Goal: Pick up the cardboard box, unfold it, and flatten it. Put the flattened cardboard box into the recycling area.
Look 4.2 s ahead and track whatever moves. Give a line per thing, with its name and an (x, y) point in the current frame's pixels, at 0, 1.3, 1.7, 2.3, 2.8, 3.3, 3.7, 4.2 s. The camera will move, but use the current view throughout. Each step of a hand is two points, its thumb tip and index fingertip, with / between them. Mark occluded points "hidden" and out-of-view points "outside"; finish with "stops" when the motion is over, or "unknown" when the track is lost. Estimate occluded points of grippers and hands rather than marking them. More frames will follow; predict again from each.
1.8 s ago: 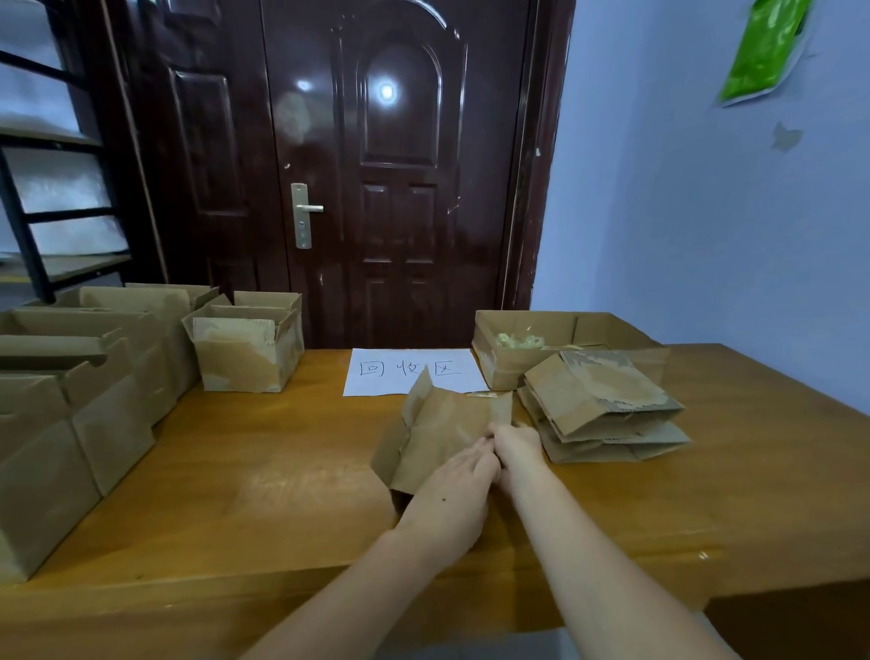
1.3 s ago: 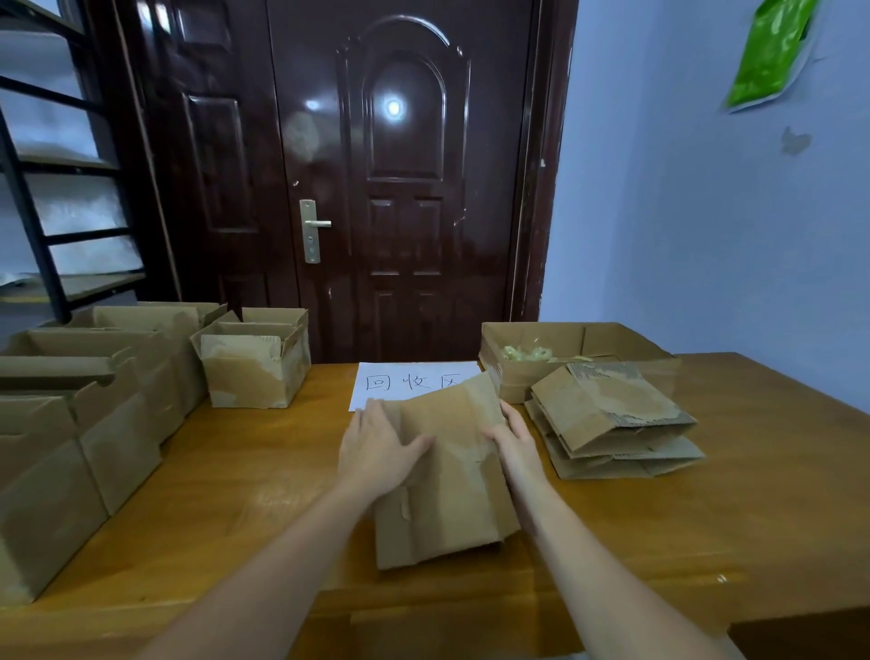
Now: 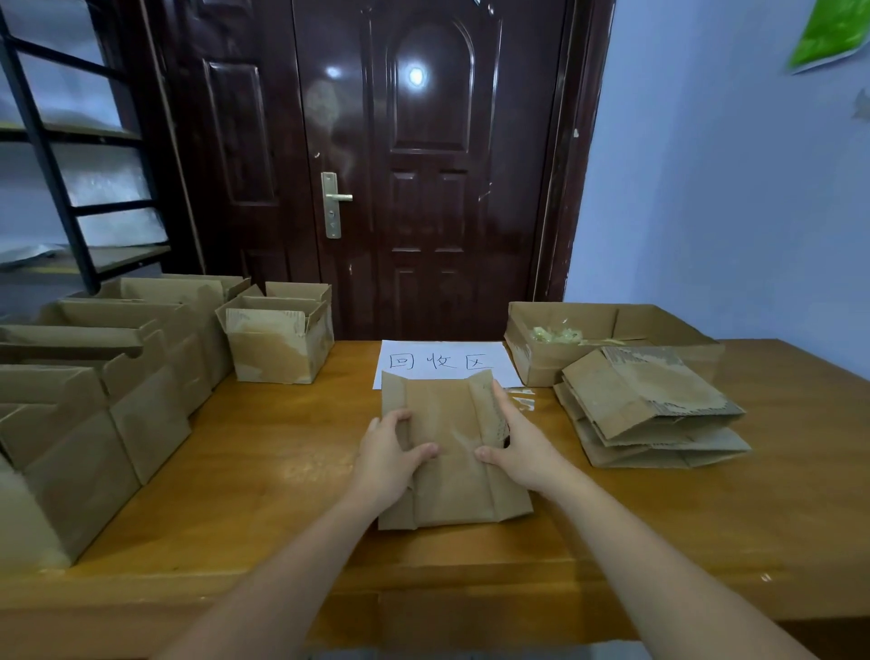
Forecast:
small brown cardboard box: (451, 452) (579, 354) (621, 390) (601, 428) (605, 428) (606, 425) (604, 420) (647, 389)
left hand: (435, 441)/(408, 408) (543, 327)/(499, 314) (633, 391)/(596, 374) (640, 427)/(599, 398) (640, 429)/(603, 394) (638, 425)/(602, 393) (618, 443)/(595, 407) (424, 405)/(403, 371)
right hand: (472, 451)/(495, 381) (684, 373)/(686, 342) (698, 404)/(713, 378) (625, 411)/(634, 391) (625, 412)/(633, 390) (623, 412)/(633, 391) (621, 412)/(633, 396) (500, 380)/(489, 353)

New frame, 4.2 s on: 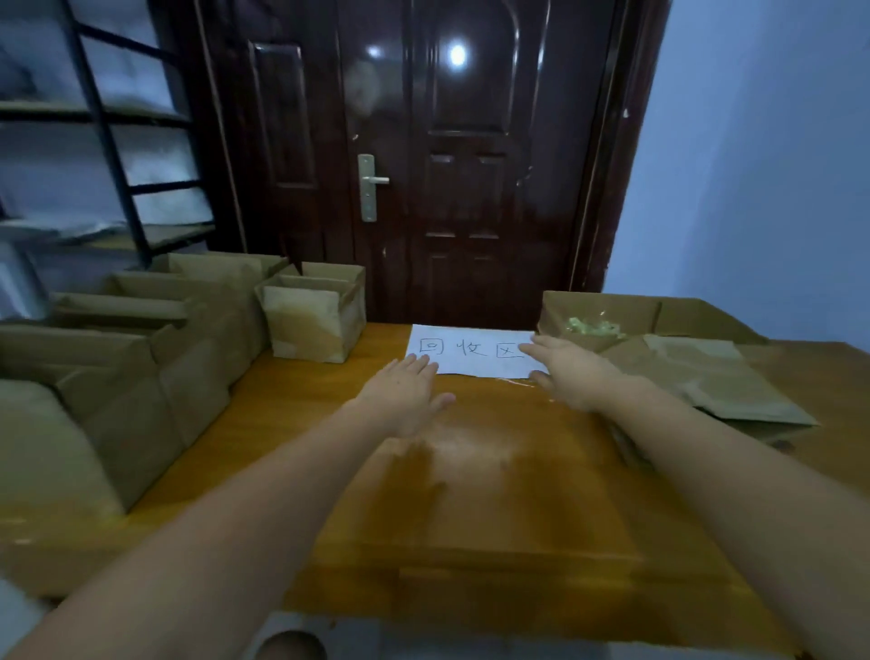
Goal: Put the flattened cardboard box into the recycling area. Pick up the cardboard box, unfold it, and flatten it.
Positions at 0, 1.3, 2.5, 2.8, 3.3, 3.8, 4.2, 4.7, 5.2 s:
small brown cardboard box: (306, 321) (353, 339) (444, 421) (445, 426) (445, 413) (447, 396) (445, 390) (451, 365) (462, 405)
left hand: (453, 391)/(433, 355) (339, 318)/(333, 280) (463, 414)/(431, 353) (456, 424)/(435, 363) (451, 415)/(425, 357) (427, 420)/(369, 375) (416, 442)/(386, 383) (435, 426)/(385, 339) (427, 395)/(417, 346)
right hand: (532, 370)/(522, 342) (357, 319)/(343, 307) (454, 396)/(443, 363) (443, 415)/(455, 358) (445, 407)/(465, 356) (482, 418)/(537, 374) (474, 442)/(495, 371) (473, 375)/(500, 339) (478, 353)/(502, 333)

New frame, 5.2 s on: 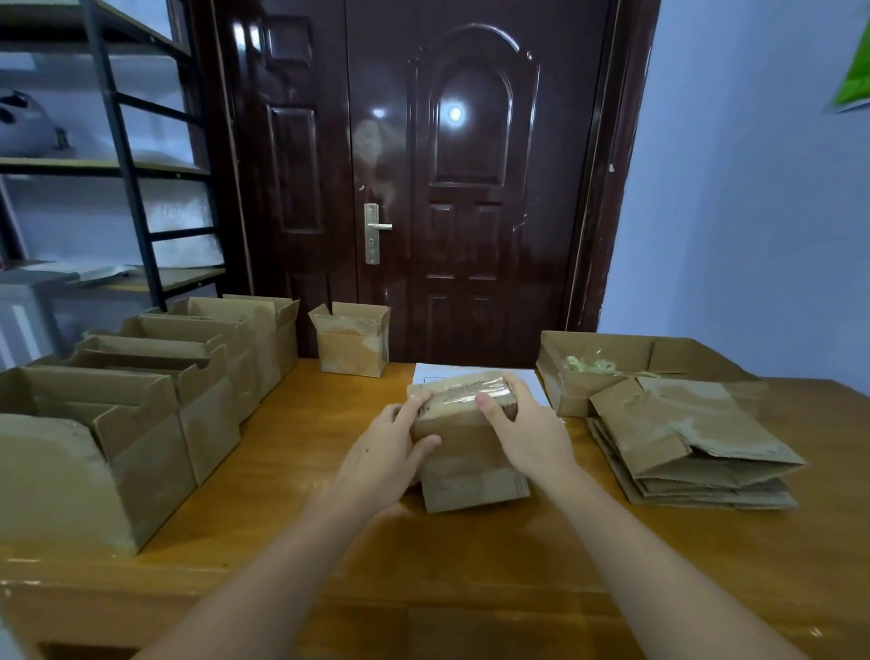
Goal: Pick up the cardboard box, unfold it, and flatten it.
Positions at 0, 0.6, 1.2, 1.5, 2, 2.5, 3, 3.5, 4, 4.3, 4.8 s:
small brown cardboard box: (465, 442) (456, 460) (456, 465) (458, 466) (455, 465) stops
left hand: (434, 431)/(424, 383) (452, 468)/(434, 417) (460, 514)/(451, 434) (460, 511)/(452, 435) (460, 487)/(450, 435) (458, 507)/(448, 431) (446, 473)/(439, 469) (459, 487)/(445, 457) (441, 454)/(442, 449) (443, 471)/(443, 453) (451, 461)/(449, 443)
right hand: (482, 390)/(504, 371) (476, 412)/(481, 398) (474, 466)/(463, 429) (475, 505)/(467, 426) (472, 499)/(470, 429) (468, 500)/(470, 498) (462, 487)/(459, 471) (465, 459)/(463, 455) (459, 473)/(450, 439) (461, 456)/(460, 441) (465, 453)/(466, 442)

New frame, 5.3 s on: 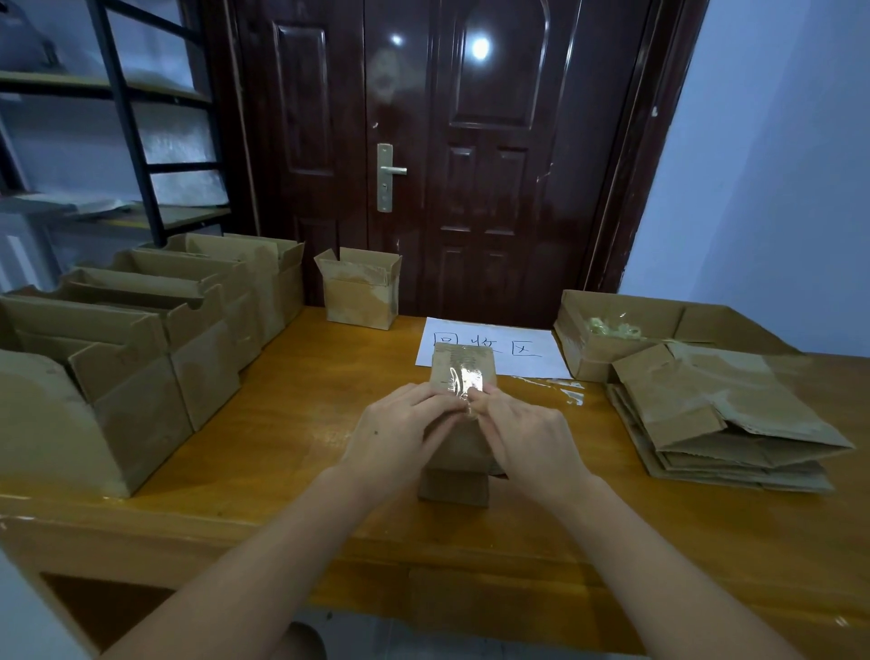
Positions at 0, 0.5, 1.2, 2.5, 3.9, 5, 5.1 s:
small brown cardboard box: (459, 426) (464, 423) (473, 404) (474, 423) (478, 436) (490, 418) (491, 419)
strip of clear packing tape: (465, 381) (465, 380) (469, 370) (456, 375) (459, 385) (502, 364) (503, 364)
left hand: (457, 418)/(462, 402) (458, 413)/(460, 397) (480, 433)/(439, 364) (466, 433)/(449, 362) (477, 412)/(440, 349) (482, 410)/(447, 347) (483, 411)/(448, 348)
right hand: (479, 413)/(481, 403) (470, 407)/(474, 400) (447, 402)/(452, 397) (446, 369)/(440, 372) (450, 364)/(455, 370) (506, 355)/(514, 364) (504, 353)/(504, 361)

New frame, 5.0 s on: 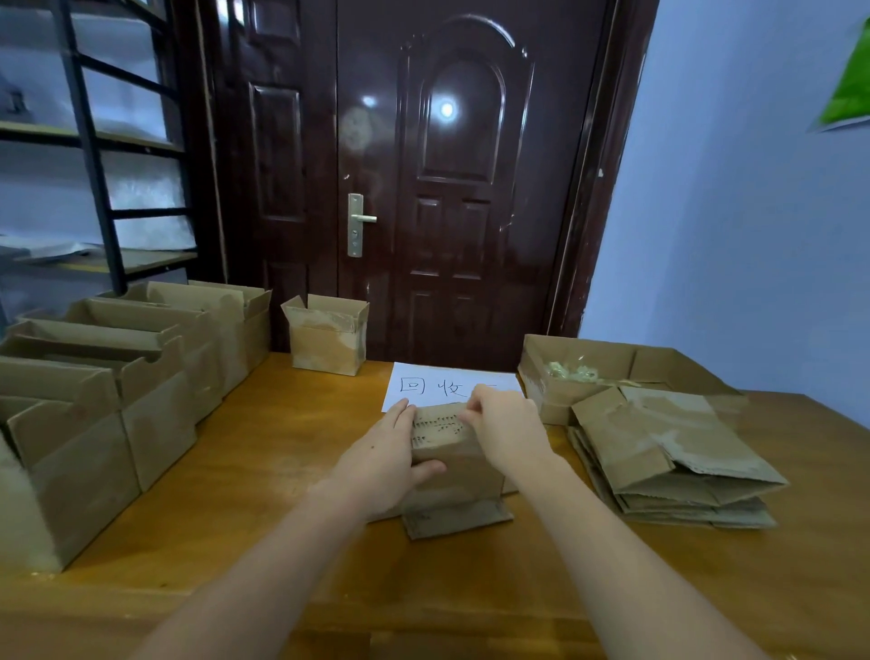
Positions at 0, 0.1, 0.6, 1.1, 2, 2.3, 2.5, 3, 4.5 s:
strip of clear packing tape: (465, 411) (466, 410) (497, 414) (493, 410) (499, 429) (504, 429) (508, 424) (580, 354) hidden
left hand: (446, 458)/(411, 395) (446, 459)/(412, 396) (440, 459)/(413, 395) (436, 458)/(412, 392) (431, 459)/(414, 394) (431, 461)/(416, 394) (430, 460)/(415, 393) (431, 462)/(416, 392) (453, 446)/(452, 404)
right hand: (468, 402)/(475, 412) (466, 401)/(466, 408) (504, 407)/(509, 414) (491, 402)/(500, 432) (502, 449)/(504, 441) (501, 452)/(501, 446) (525, 448)/(515, 435) (585, 355)/(585, 351) (454, 443)/(458, 408)

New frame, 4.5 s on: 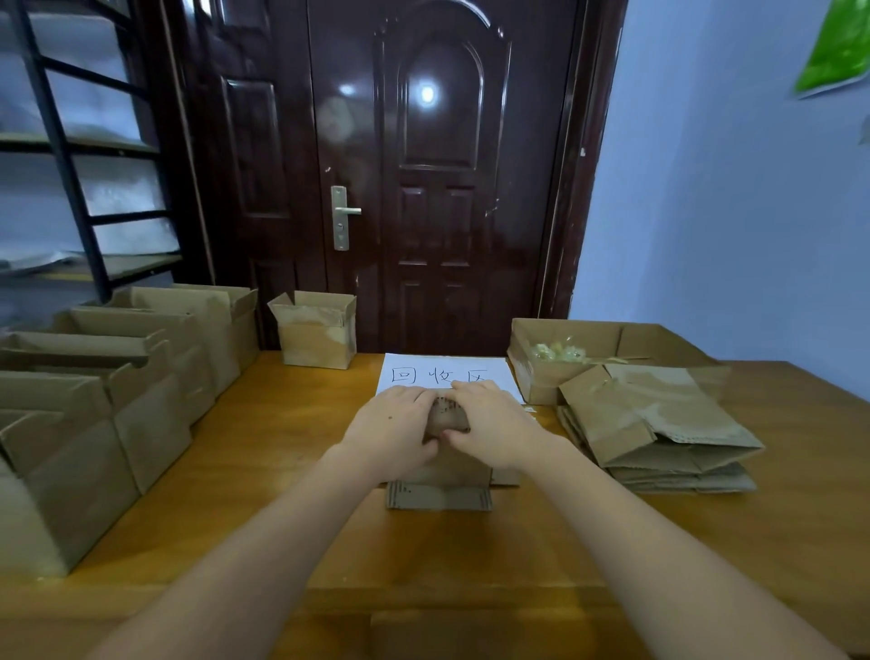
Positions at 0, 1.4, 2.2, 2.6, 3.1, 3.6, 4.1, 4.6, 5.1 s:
small brown cardboard box: (442, 449) (436, 432) (437, 433) (430, 430) (435, 426) (440, 426) (445, 424) (432, 424) (429, 419)
left hand: (442, 431)/(440, 391) (442, 422)/(416, 369) (441, 436)/(437, 410) (402, 414)/(391, 399) (416, 405)/(398, 376) (419, 404)/(399, 375) (428, 417)/(413, 381) (397, 406)/(351, 357) (421, 440)/(395, 405)
right hand: (443, 429)/(445, 394) (452, 446)/(436, 408) (444, 455)/(449, 378) (443, 456)/(446, 383) (428, 459)/(440, 430) (438, 442)/(466, 382) (466, 425)/(486, 380) (463, 411)/(494, 362) (436, 442)/(476, 387)

